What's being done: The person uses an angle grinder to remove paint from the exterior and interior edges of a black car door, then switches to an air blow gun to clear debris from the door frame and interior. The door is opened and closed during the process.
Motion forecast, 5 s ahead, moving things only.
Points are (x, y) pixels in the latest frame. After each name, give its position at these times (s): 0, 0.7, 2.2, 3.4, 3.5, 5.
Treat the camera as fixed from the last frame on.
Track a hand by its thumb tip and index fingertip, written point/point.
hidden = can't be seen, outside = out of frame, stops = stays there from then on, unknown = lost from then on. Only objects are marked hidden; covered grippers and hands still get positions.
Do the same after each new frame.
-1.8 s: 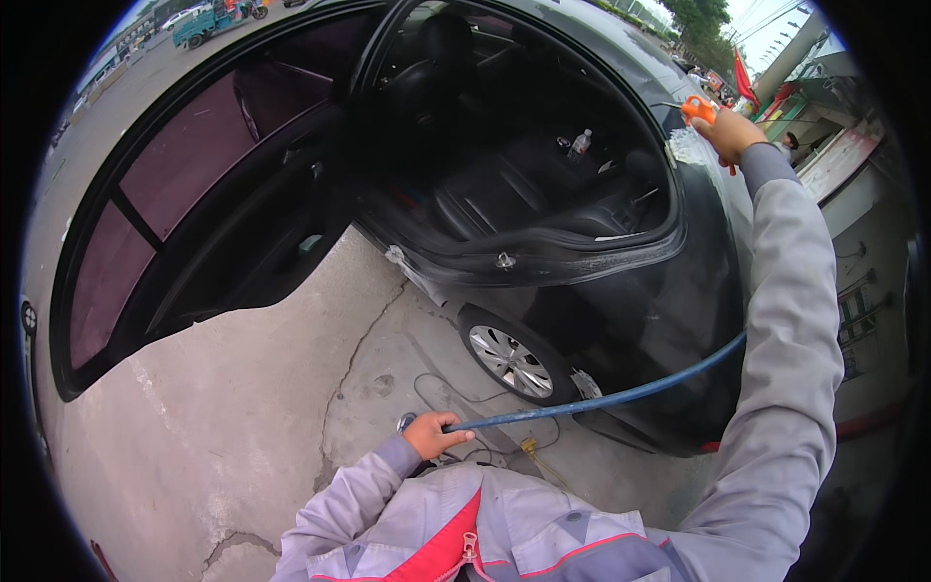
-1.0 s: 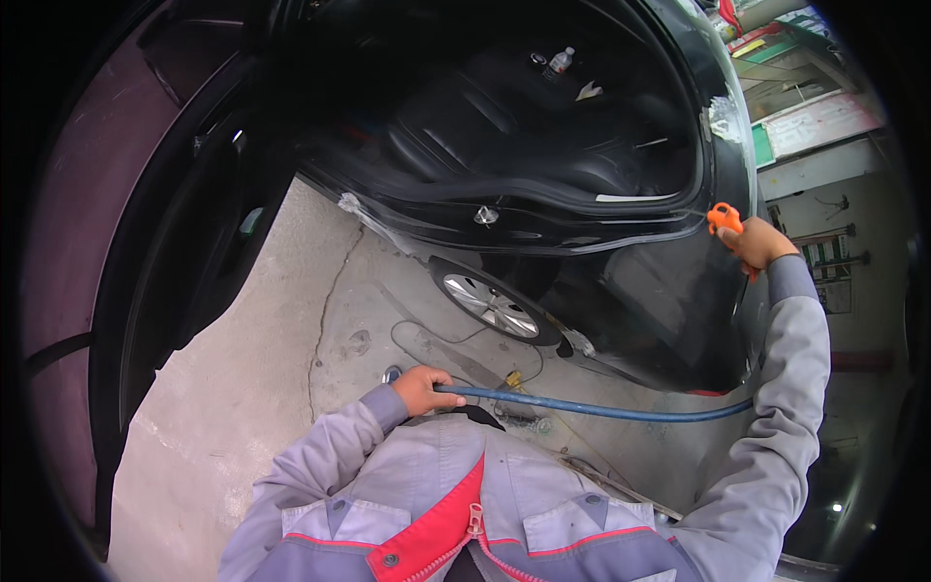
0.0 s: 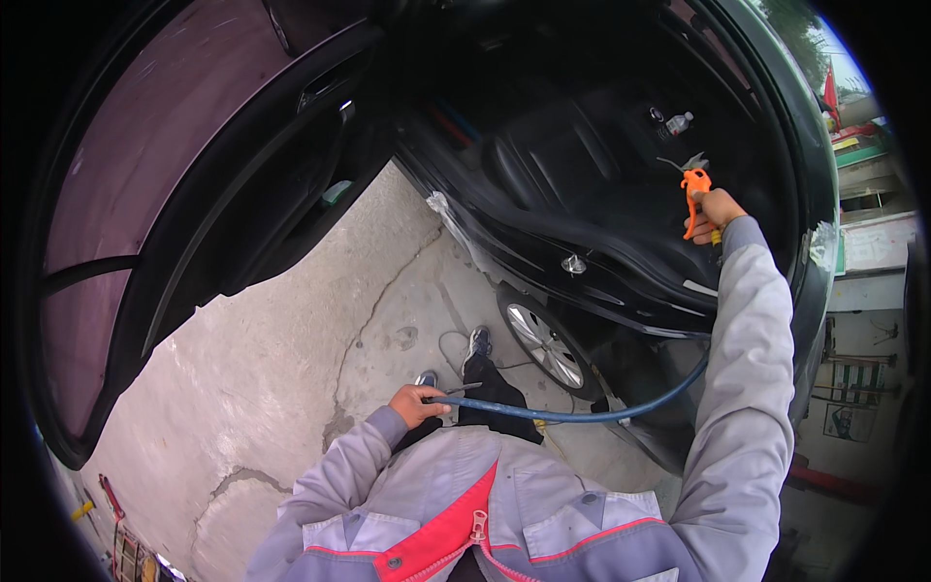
orange air blow gun: (695, 188) (637, 129) (469, 192) (468, 442) (431, 456) outside
blue air hose: (596, 418) (627, 250) (487, 302) (445, 559) (439, 561) outside
black rear car door: (204, 189) (204, 189) (204, 189) (204, 189) (204, 189) (133, 471)
left hand: (446, 410)/(446, 404) (550, 285)/(543, 285) (433, 361)/(429, 363) (323, 442)/(323, 436) (317, 425)/(317, 425) unknown
right hand: (693, 189)/(691, 209) (634, 133)/(640, 141) (463, 195)/(469, 200) (459, 448)/(468, 449) (423, 468)/(432, 464) outside

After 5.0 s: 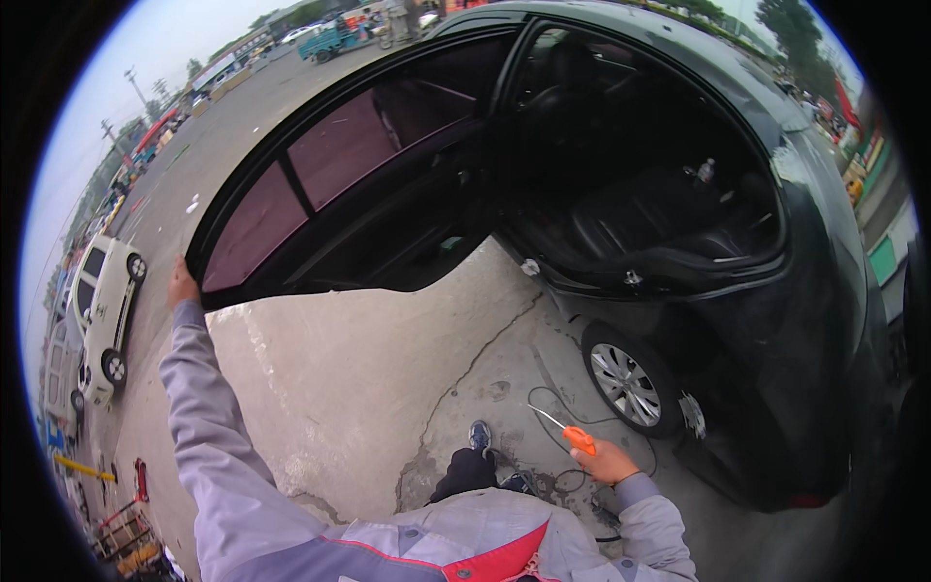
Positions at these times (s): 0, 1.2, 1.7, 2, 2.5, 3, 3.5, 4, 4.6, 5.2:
orange air blow gun: (580, 439) (696, 476) (821, 426) (820, 500) (836, 382) (766, 384) (752, 404) (815, 450) (761, 432) (773, 426)
blue air hose: (608, 538) hidden (717, 490) (750, 486) (743, 435) (668, 438) (678, 438) (721, 527) (697, 531) (682, 514)
black rear car door: (356, 196) (631, 184) (631, 184) (631, 184) (631, 184) (633, 182) (632, 221) (485, 228) (420, 224) (374, 183)
left hand: (178, 256)/(181, 262) (621, 449)/(609, 440) (527, 461)/(511, 462) (551, 451)/(538, 454) (612, 337)/(599, 325) (663, 248)/(660, 232) (624, 284)/(626, 267) (442, 338)/(441, 326) (292, 347)/(309, 323) (210, 288)/(227, 284)
right hand: (575, 455)/(578, 454) (688, 480)/(688, 480) (816, 426)/(813, 434) (818, 486)/(812, 491) (825, 377)/(819, 390) (756, 384)/(752, 398) (743, 401)/(740, 408) (801, 451)/(793, 456) (748, 443)/(740, 448) (763, 433)/(746, 442)

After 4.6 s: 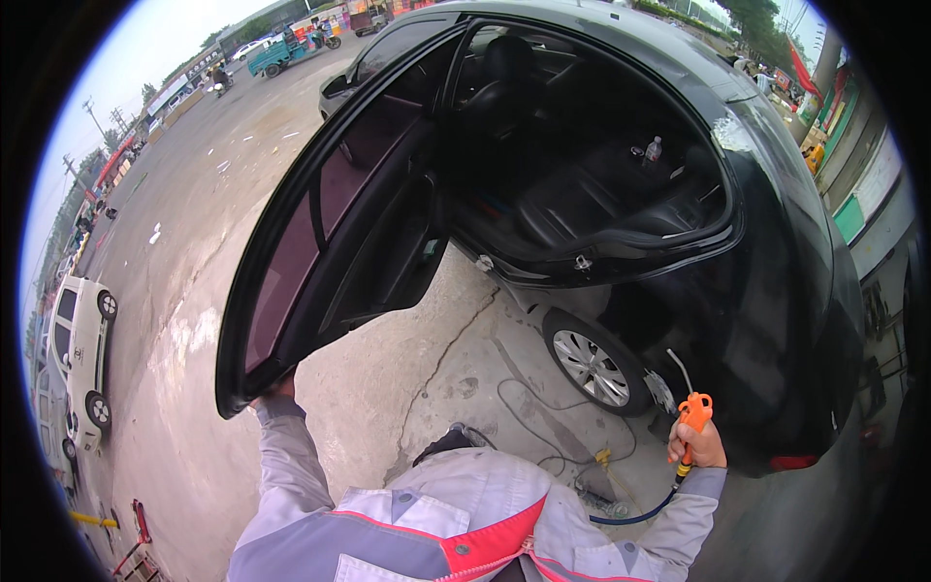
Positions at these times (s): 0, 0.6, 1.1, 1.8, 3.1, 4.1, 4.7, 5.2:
orange air blow gun: (695, 415) (710, 408) (673, 374) (685, 303) (654, 286) (575, 306) (627, 278) (631, 271)
blue air hose: (634, 519) (617, 502) (597, 487) (621, 446) (594, 439) (512, 407) (565, 402) (586, 399)
black rear car door: (349, 240) (304, 206) (301, 209) (312, 204) hidden hidden (317, 212) (326, 199)
left hand: (239, 368)/(253, 345) (166, 323)/(181, 317) (160, 293)/(166, 292) (191, 217)/(163, 204) unknown
right hand: (680, 428)/(676, 432) (698, 416)/(682, 426) (660, 375)/(655, 393) (671, 302)/(667, 320) (643, 280)/(643, 296) (569, 310)/(581, 325) (626, 275)/(621, 296) (630, 266)/(627, 284)

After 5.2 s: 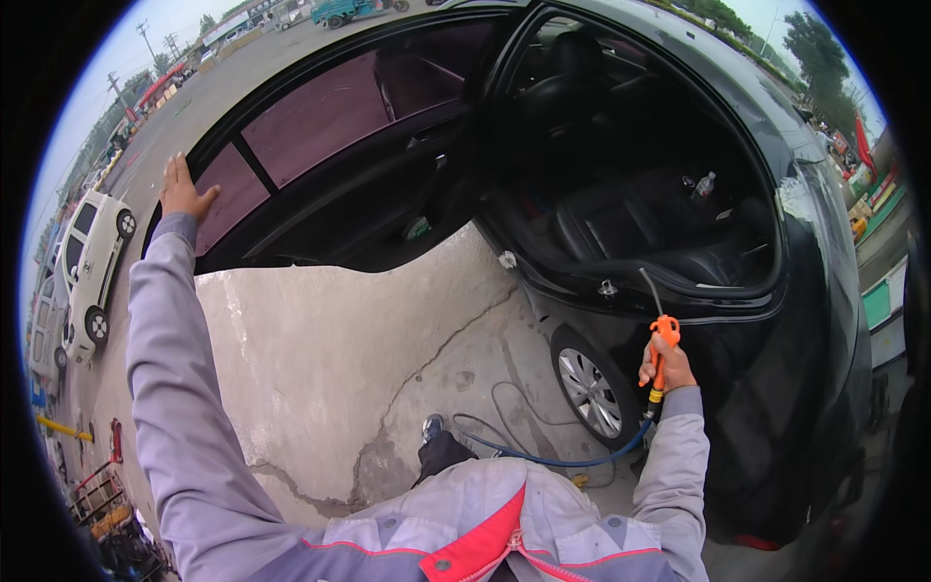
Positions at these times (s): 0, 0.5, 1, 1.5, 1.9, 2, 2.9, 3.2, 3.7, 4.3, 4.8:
orange air blow gun: (665, 335) (687, 273) (684, 236) (697, 241) (692, 251) (696, 257) (703, 259) (706, 258) (699, 258) (641, 294) (679, 283)
blue air hose: (575, 464) (612, 419) (615, 376) (624, 380) (625, 396) (624, 390) (625, 400) (620, 384) (623, 387) (623, 408) (613, 402)
black rear car door: (345, 166) (363, 149) (372, 133) (375, 132) (377, 132) (378, 132) (377, 134) (373, 137) hidden hidden hidden
right hand: (665, 328)/(656, 348) (691, 259)/(682, 286) (682, 226)/(675, 254) (698, 233)/(686, 260) (692, 241)/(682, 269) (692, 248)/(683, 274) (702, 252)/(690, 276) (701, 250)/(690, 272) (692, 252)/(686, 274) (645, 286)/(650, 305) (678, 278)/(669, 299)

